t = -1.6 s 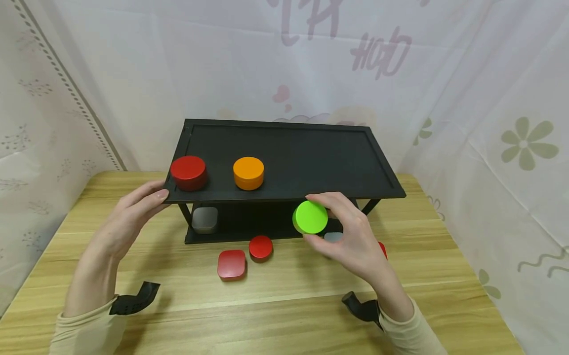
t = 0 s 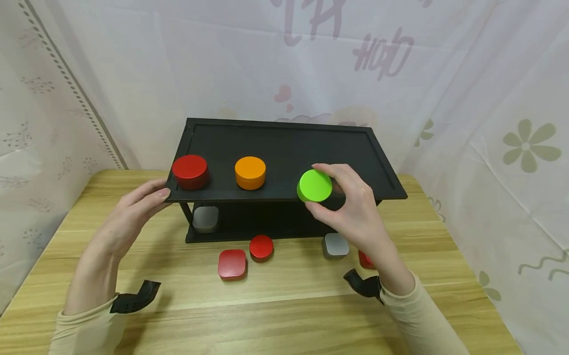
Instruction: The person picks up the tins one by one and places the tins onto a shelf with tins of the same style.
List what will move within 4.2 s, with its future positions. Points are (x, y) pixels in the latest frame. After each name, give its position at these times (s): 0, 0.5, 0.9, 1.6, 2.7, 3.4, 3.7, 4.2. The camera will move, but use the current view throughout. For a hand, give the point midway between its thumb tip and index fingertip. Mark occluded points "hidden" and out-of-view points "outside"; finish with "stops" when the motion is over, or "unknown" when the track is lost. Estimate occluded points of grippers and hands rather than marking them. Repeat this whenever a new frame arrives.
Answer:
green round tin: (315, 186) (314, 178) (312, 173) stops
right hand: (304, 188) (303, 179) (302, 174) stops

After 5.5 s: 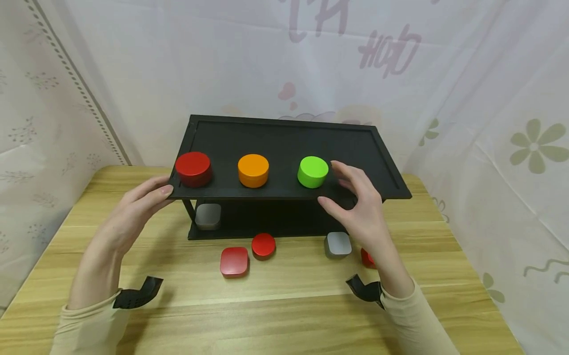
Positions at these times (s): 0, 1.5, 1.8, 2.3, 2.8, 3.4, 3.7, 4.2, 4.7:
right hand: (320, 183) (297, 221) (289, 224) (277, 225) (268, 228) (260, 231) (256, 232) (253, 237) (251, 242)

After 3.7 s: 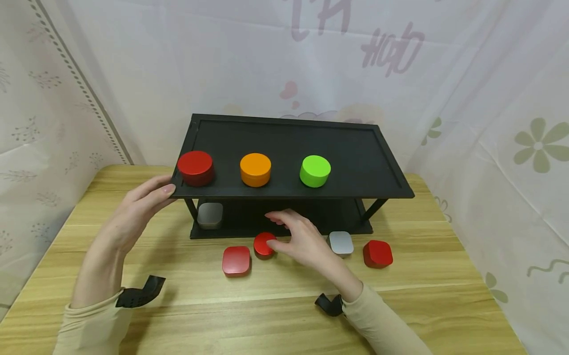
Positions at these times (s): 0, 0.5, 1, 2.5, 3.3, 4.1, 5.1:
small red round tin: (265, 246) (265, 246) (265, 246) (268, 244) (275, 244) (284, 244) (302, 231)
right hand: (258, 231) (255, 236) (253, 242) (257, 245) (265, 245) (273, 246) (291, 233)

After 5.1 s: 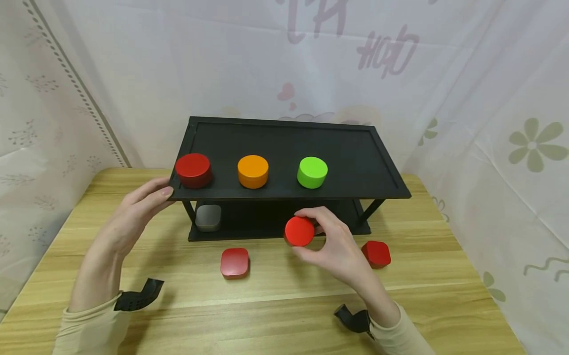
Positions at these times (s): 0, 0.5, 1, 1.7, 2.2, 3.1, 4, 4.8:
small red round tin: (300, 232) (314, 223) (328, 217) (349, 204) (363, 194) (379, 179) (378, 174) (376, 173)
right hand: (288, 234) (303, 225) (317, 218) (337, 204) (352, 192) (370, 176) (367, 171) (367, 168)

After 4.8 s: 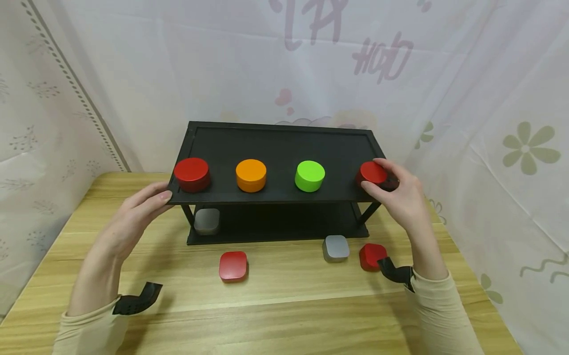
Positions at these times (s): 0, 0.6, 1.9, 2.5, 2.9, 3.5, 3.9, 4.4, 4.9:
right hand: (363, 171) (365, 170) (376, 180) (372, 191) (358, 203) (322, 224) (306, 232) (291, 232) (277, 232)

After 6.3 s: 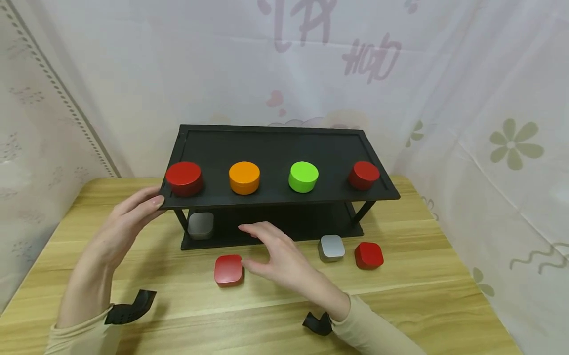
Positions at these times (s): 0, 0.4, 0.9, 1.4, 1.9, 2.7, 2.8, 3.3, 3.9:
red square tin: (229, 270) (229, 270) (229, 270) (229, 270) (229, 270) (228, 270) (228, 270) (230, 264) (237, 251)
right hand: (232, 247) (223, 252) (221, 258) (218, 264) (218, 269) (217, 274) (218, 274) (220, 267) (228, 252)

